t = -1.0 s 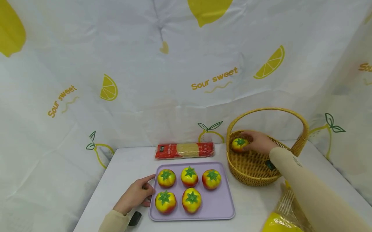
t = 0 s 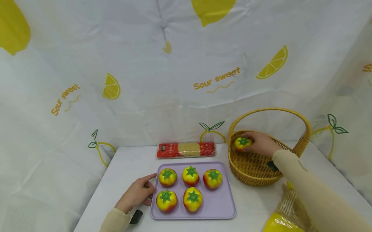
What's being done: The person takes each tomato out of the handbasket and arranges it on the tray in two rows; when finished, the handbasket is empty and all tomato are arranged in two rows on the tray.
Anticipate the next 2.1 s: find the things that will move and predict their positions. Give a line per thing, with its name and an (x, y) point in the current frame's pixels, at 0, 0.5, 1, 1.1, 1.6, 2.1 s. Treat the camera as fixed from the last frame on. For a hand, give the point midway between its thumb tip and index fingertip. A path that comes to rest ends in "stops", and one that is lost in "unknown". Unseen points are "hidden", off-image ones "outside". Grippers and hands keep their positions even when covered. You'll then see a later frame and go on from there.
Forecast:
yellow-red toy tomato: (242, 144) (245, 150) (232, 171) (229, 176) (218, 196) (217, 200)
right hand: (247, 144) (248, 151) (236, 171) (233, 176) (222, 198) (220, 203)

